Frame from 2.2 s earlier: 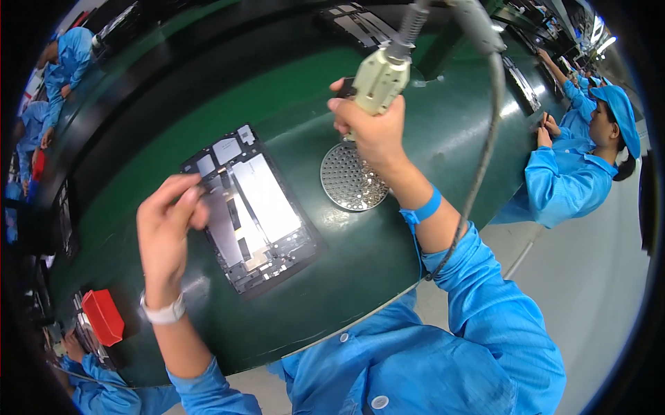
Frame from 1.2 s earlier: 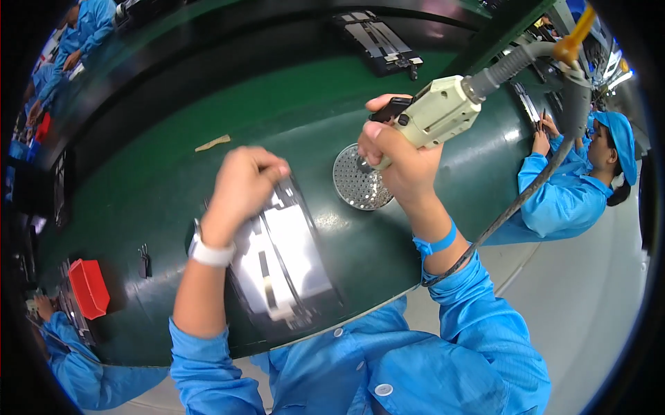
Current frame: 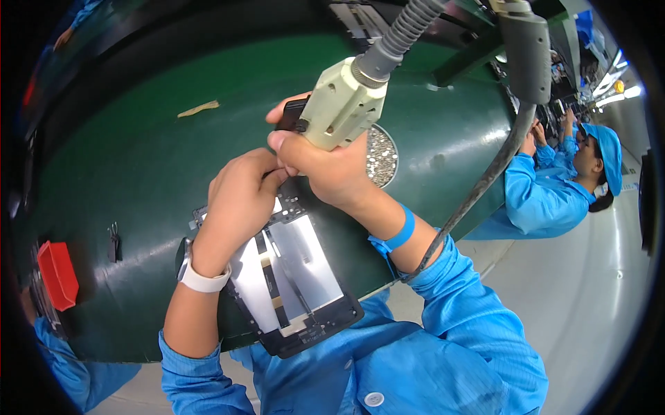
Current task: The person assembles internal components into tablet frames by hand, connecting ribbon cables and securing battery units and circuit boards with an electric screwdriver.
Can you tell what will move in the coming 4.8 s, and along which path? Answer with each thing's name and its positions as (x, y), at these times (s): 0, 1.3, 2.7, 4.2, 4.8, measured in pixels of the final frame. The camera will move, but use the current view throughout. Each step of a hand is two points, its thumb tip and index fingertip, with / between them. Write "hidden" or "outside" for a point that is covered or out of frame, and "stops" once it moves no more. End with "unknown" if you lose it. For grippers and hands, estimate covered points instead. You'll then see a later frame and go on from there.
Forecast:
pale green electric screwdriver: (341, 104) (377, 123) (427, 87) (454, 107) (448, 104)
black tablet frame with silver panel: (283, 270) (281, 273) (175, 98) (133, 70) (133, 70)
left hand: (279, 174)/(283, 173) (280, 173)/(285, 176) (180, 149)/(191, 120) (216, 270)/(209, 247) (99, 269)/(92, 256)
right hand: (277, 134)/(280, 109) (295, 156)/(294, 128) (379, 92)/(382, 80) (402, 104)/(408, 89) (396, 103)/(404, 85)

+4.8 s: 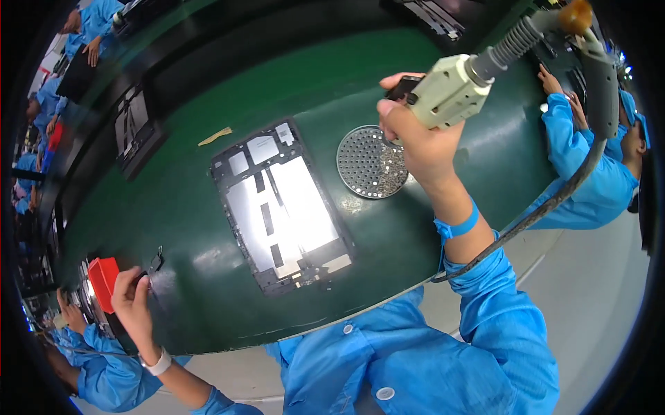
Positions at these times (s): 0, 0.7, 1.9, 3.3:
pale green electric screwdriver: (447, 93) (450, 96) (350, 97) (431, 63)
black tablet frame with silver panel: (281, 207) (289, 208) (299, 258) (300, 253)
small black module with wire leads: (154, 264) (280, 126) hidden hidden
left hand: (144, 280)/(138, 271) (296, 128)/(290, 116) (303, 167)/(307, 165) (303, 168)/(301, 160)
right hand: (385, 103)/(391, 81) (389, 105)/(393, 84) (290, 132)/(292, 113) (383, 76)/(384, 67)

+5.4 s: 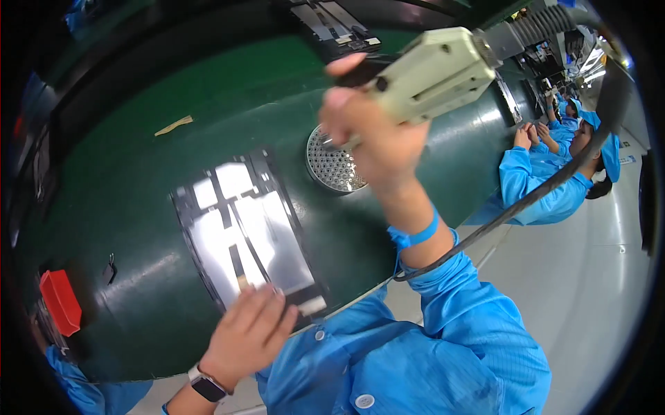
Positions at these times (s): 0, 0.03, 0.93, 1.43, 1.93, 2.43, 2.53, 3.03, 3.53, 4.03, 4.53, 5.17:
pale green electric screwdriver: (431, 78) (445, 76) (415, 88) (434, 95) (414, 151) (407, 166) (407, 168) (396, 193) (360, 192) (453, 141) (426, 140) (427, 145)
black tablet frame with silver panel: (245, 237) (244, 227) (219, 172) (216, 180) (211, 182) (211, 181) (210, 181) (210, 182) (206, 184) (212, 183) (215, 179) (210, 181)
left hand: (281, 322)/(288, 310) (278, 313)/(282, 303) (263, 238)/(266, 220) (274, 247)/(273, 232) (270, 251)/(272, 238) (270, 251)/(269, 239) (270, 250)/(268, 238) (273, 249)/(269, 240) (274, 248)/(270, 237) (273, 247)/(270, 240) (272, 245)/(270, 236) (251, 256)/(264, 240)
right hand: (335, 97)/(340, 71) (357, 90)/(361, 66) (361, 100)/(363, 87) (368, 104)/(370, 85) (308, 184)/(307, 150) (301, 202)/(295, 169) (300, 203)/(295, 171) (291, 222)/(284, 197) (273, 221)/(265, 201) (364, 153)/(365, 120) (364, 152)/(368, 133) (364, 155)/(374, 133)

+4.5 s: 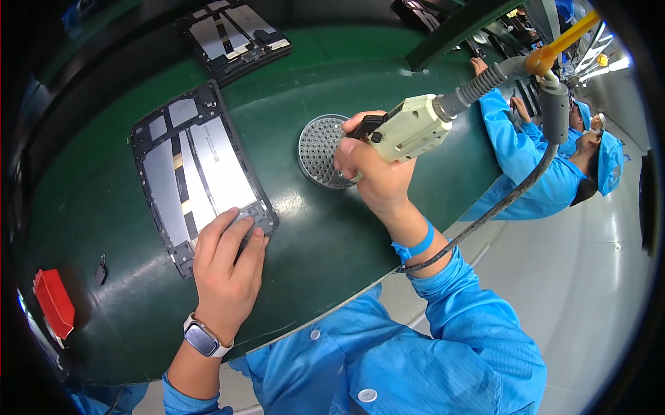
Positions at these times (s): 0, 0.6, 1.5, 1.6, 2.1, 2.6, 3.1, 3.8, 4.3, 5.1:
pale green electric screwdriver: (410, 129) (411, 134) (309, 191) (301, 200) (435, 126) (434, 126) (448, 118) (414, 128) (404, 135) (425, 124)
black tablet frame with silver panel: (199, 176) (189, 184) (170, 197) (170, 198) (186, 187) (197, 176) (199, 172) (107, 83) (112, 79) (112, 79)
black tablet frame with silver panel: (234, 37) (234, 37) (234, 37) (234, 37) (234, 37) (234, 37) (234, 37) (234, 37) (231, 30) (293, 110)
left hand: (259, 243)/(256, 233) (238, 255)/(251, 238) (245, 255)/(243, 242) (242, 253)/(238, 240) (239, 249)/(237, 238) (239, 252)/(239, 241) (235, 252)/(235, 236) (98, 128)/(97, 113) (198, 81)/(178, 62) (222, 218)/(211, 196)
right hand: (348, 143)/(351, 125) (347, 147)/(357, 124) (228, 226)/(217, 209) (224, 228)/(210, 213) (337, 148)/(340, 114) (346, 142)/(355, 117) (366, 130)/(375, 104) (355, 143)/(360, 122) (353, 146)/(357, 129) (370, 133)/(377, 113)

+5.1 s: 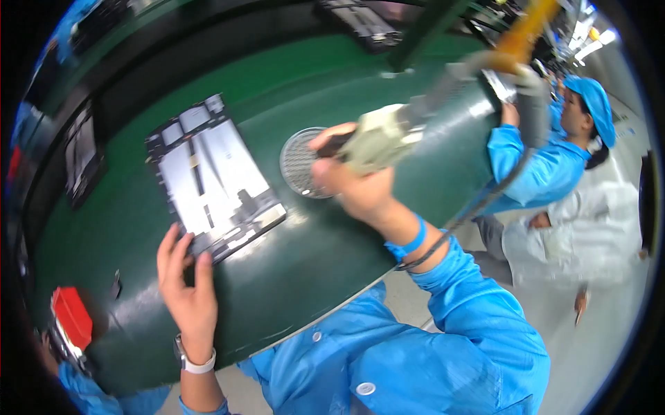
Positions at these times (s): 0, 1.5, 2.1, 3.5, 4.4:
pale green electric screwdriver: (376, 140) (317, 147) (375, 141) (304, 159) (340, 150)
black tablet frame with silver panel: (213, 178) (195, 184) (206, 175) (190, 185) (198, 183)
left hand: (203, 257)/(191, 238) (260, 235)/(259, 220) (256, 241)/(260, 224) (246, 244)/(245, 235) (252, 243)/(247, 230)
right hand: (316, 162)/(322, 138) (255, 185)/(255, 164) (312, 160)/(316, 135) (238, 200)/(231, 173) (256, 191)/(253, 166)

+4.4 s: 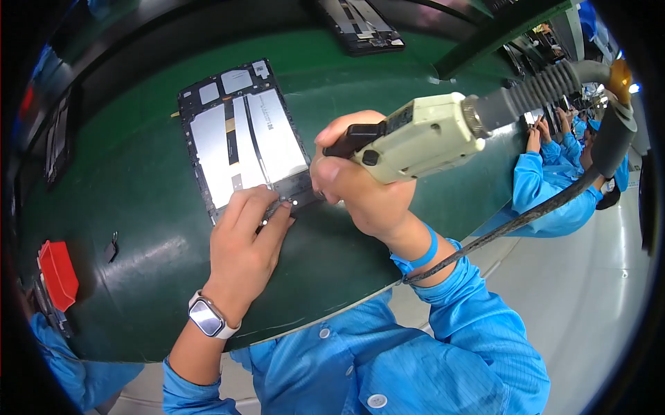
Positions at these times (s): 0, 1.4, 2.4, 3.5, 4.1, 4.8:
pale green electric screwdriver: (421, 138) (436, 70) (442, 80) (448, 96) (388, 87) (357, 68)
black tablet frame with silver panel: (246, 143) (258, 144) (254, 147) (263, 158) (284, 250) (295, 248)
small black module with wire leads: (111, 250) (107, 257) (240, 63) hidden hidden hidden
left hand: (284, 223)/(284, 207) (108, 259)/(101, 250) (251, 74)/(244, 67) (279, 71)/(270, 67) (283, 153)/(281, 148) (293, 151)/(294, 145)
right hand: (320, 163)/(326, 134) (379, 78)/(380, 66) (386, 81)/(394, 67) (393, 96)/(401, 77) (309, 108)/(315, 85) (294, 98)/(299, 79)

